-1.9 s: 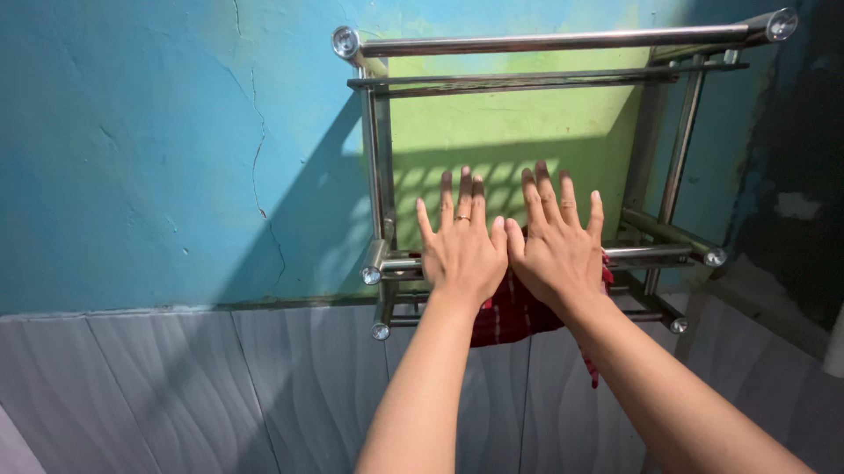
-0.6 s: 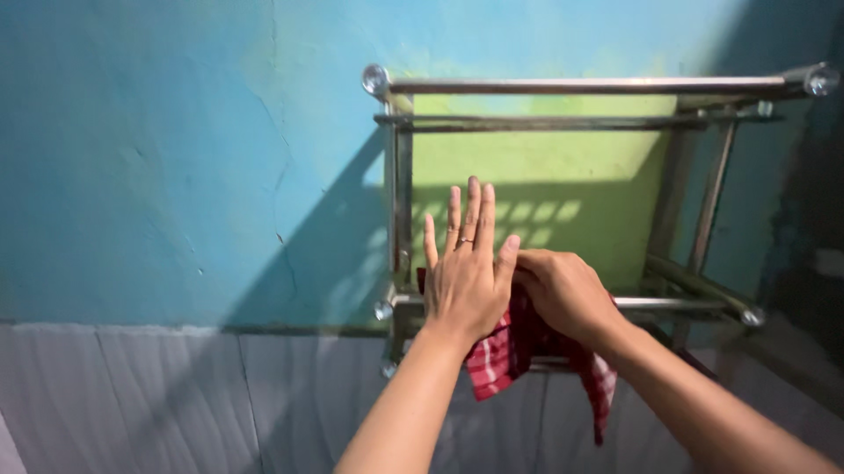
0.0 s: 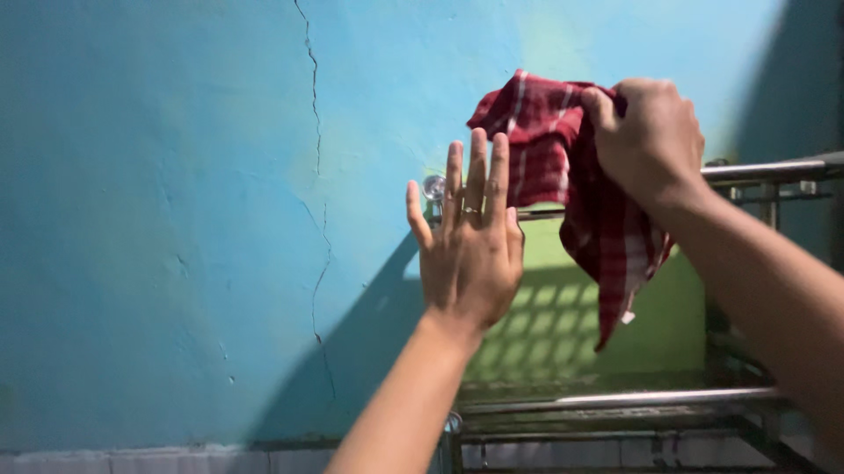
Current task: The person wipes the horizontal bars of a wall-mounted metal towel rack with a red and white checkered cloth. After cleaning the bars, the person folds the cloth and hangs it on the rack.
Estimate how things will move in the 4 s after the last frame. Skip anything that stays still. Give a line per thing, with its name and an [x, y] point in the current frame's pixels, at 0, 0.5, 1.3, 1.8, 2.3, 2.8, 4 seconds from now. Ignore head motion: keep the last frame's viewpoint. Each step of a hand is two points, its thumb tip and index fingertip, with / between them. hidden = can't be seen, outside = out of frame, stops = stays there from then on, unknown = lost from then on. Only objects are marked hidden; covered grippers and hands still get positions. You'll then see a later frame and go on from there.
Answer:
red and white checkered cloth: [580, 178] [515, 191] [505, 230] [507, 227] [532, 222] [578, 208] [538, 212]
left hand: [509, 212]/[498, 140] [432, 122]/[405, 113] [459, 90]/[415, 99] [451, 89]/[409, 109] [463, 87]/[412, 102] [461, 87]/[415, 104] [458, 81]/[410, 83]
right hand: [586, 93]/[605, 121] [485, 95]/[501, 110] [423, 166]/[413, 160] [420, 170]/[412, 164] [470, 180]/[477, 191] [516, 184]/[477, 199] [468, 176]/[471, 187]

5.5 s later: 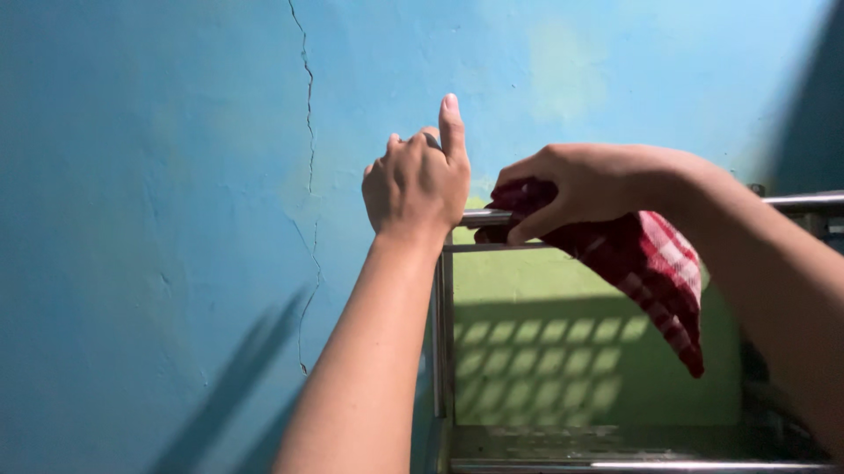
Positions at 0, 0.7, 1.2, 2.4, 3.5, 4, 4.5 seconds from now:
red and white checkered cloth: [622, 250] [650, 252] [739, 253] [616, 247] [751, 251] [722, 256] [771, 267]
left hand: [448, 103]/[446, 168] [459, 155]/[436, 161] [471, 159]/[439, 144] [515, 145]/[492, 149] [533, 147]/[489, 139] [540, 164]/[498, 147] [538, 166]/[499, 153]
right hand: [507, 247]/[500, 208] [531, 252]/[527, 227] [602, 228]/[599, 218] [531, 202]/[556, 221] [645, 232]/[668, 235] [601, 238]/[620, 242] [679, 228]/[709, 233]

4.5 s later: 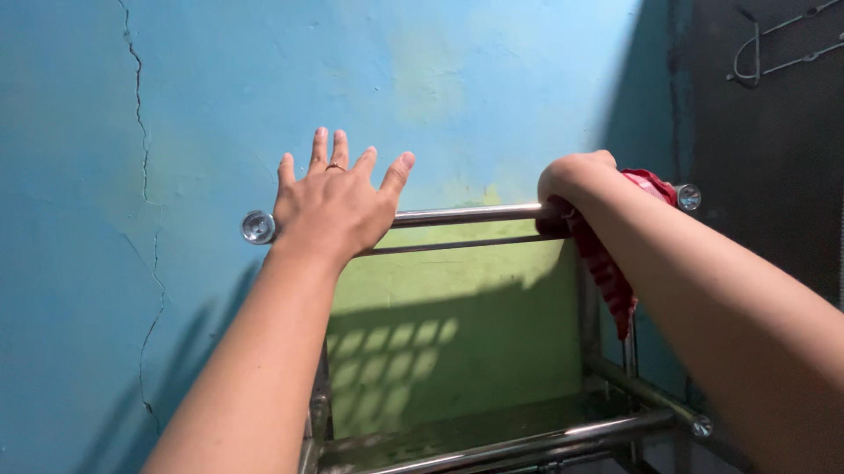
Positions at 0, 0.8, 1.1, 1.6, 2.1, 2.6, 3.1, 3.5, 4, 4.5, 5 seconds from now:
red and white checkered cloth: [596, 250] [611, 217] [616, 281] [475, 322] [420, 372] [403, 405] [385, 427] [367, 438] [513, 252] [666, 222] [639, 259]
left hand: [404, 161]/[369, 147] [405, 160]/[376, 136] [452, 289]/[490, 234] [439, 318]/[470, 250] [401, 278]/[390, 248] [391, 301]/[378, 249] [359, 265]/[360, 248] [361, 256]/[354, 267] [396, 165]/[387, 163] [420, 173]/[383, 184] [441, 182]/[394, 182]
right hand: [531, 219]/[554, 223] [555, 209]/[600, 199] [619, 245]/[648, 240] [517, 257]/[511, 249] [470, 250]/[455, 242] [426, 234]/[407, 226] [367, 234]/[357, 238] [379, 310]/[360, 298] [387, 170]/[385, 164] [588, 124]/[603, 130] [590, 189]/[610, 184]

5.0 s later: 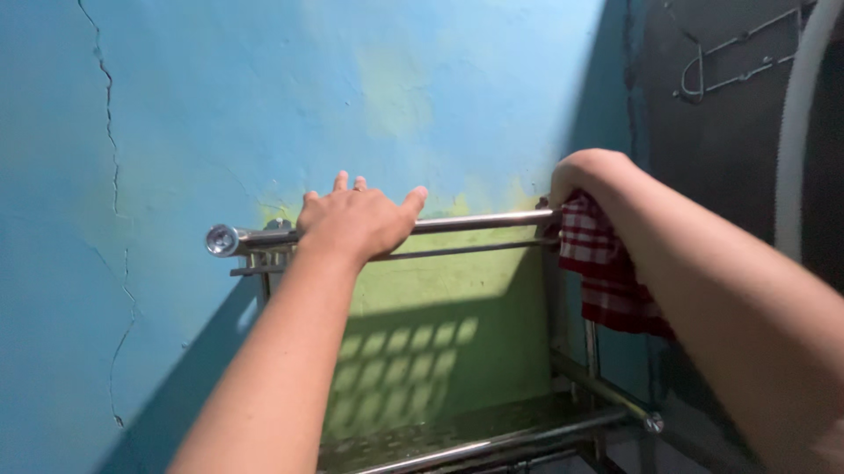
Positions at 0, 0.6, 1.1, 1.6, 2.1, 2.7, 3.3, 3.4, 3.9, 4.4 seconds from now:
red and white checkered cloth: [604, 263] [507, 329] [309, 398] [347, 393] [360, 400] [359, 401] [374, 382] [394, 377] [487, 358] [504, 363]
left hand: [419, 193]/[373, 193] [405, 198]/[406, 178] [217, 315]/[247, 294] [230, 312]/[226, 300] [291, 342]/[263, 302] [286, 323]/[249, 276] [337, 340]/[301, 277] [363, 356]/[332, 293] [462, 324]/[441, 273] [457, 323]/[442, 273]
right hand: [558, 198]/[577, 193] [453, 237]/[468, 241] [293, 290]/[311, 272] [301, 313]/[276, 295] [306, 349]/[293, 347] [314, 346]/[301, 335] [344, 324]/[331, 298] [373, 320]/[350, 290] [508, 289]/[520, 254] [512, 286]/[551, 248]

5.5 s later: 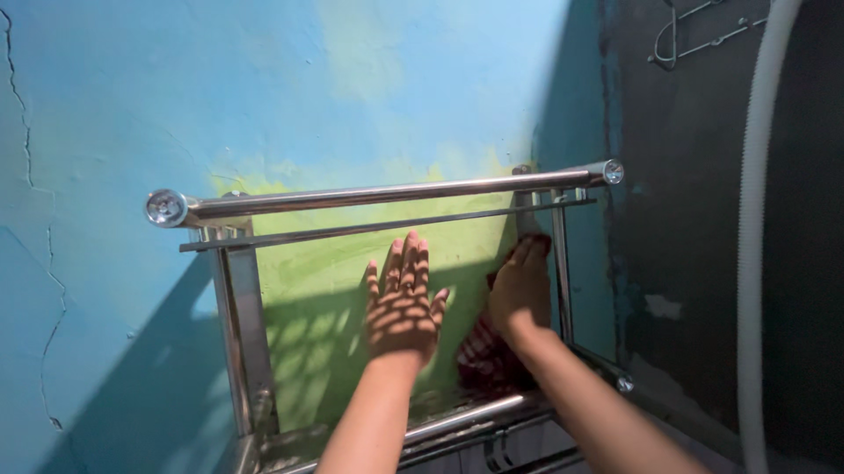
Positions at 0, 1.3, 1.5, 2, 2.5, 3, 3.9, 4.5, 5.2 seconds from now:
red and white checkered cloth: [494, 345] [280, 423] [272, 419] outside [227, 459] [348, 473] [525, 335] [537, 349] [499, 386]
left hand: [442, 291]/[421, 243] [136, 344]/[99, 323] [137, 341]/[123, 325] [84, 339]/[100, 325] [120, 342]/[136, 332] [274, 369]/[207, 312] [464, 324]/[438, 268] [445, 307]/[409, 261] [376, 370]/[354, 329]
right hand: [508, 265]/[529, 242] [253, 385]/[198, 381] [231, 358]/[182, 348] outside/[174, 470] outside outside/[355, 468] [533, 252]/[548, 252] [532, 266]/[563, 267] [496, 405]/[496, 379]

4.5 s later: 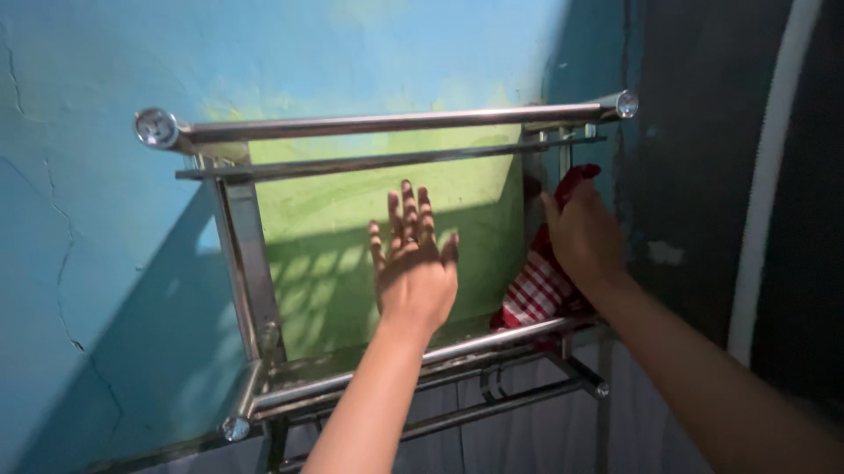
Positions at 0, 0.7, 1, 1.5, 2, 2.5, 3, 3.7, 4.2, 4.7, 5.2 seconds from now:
red and white checkered cloth: [543, 279] [505, 313] [439, 335] [452, 322] [380, 358] [388, 342] [393, 346] [361, 357] [369, 343] [377, 345] [416, 337]
left hand: [454, 233]/[419, 187] [385, 292]/[363, 255] [347, 276]/[321, 270] [335, 273]/[293, 246] [332, 275]/[295, 250] [322, 260]/[294, 225] [311, 253]/[292, 233] [291, 292]/[290, 249] [295, 291]/[286, 258] [302, 294]/[287, 260] [309, 296]/[290, 265]
right hand: [544, 196]/[576, 198] [501, 330]/[501, 307] [414, 328]/[412, 323] [447, 317]/[431, 315] [350, 375]/[338, 363] [376, 365]/[357, 352] [345, 357]/[331, 346] [294, 370]/[274, 356] [356, 361]/[324, 358] [378, 369]/[341, 380] [426, 354]/[397, 367]

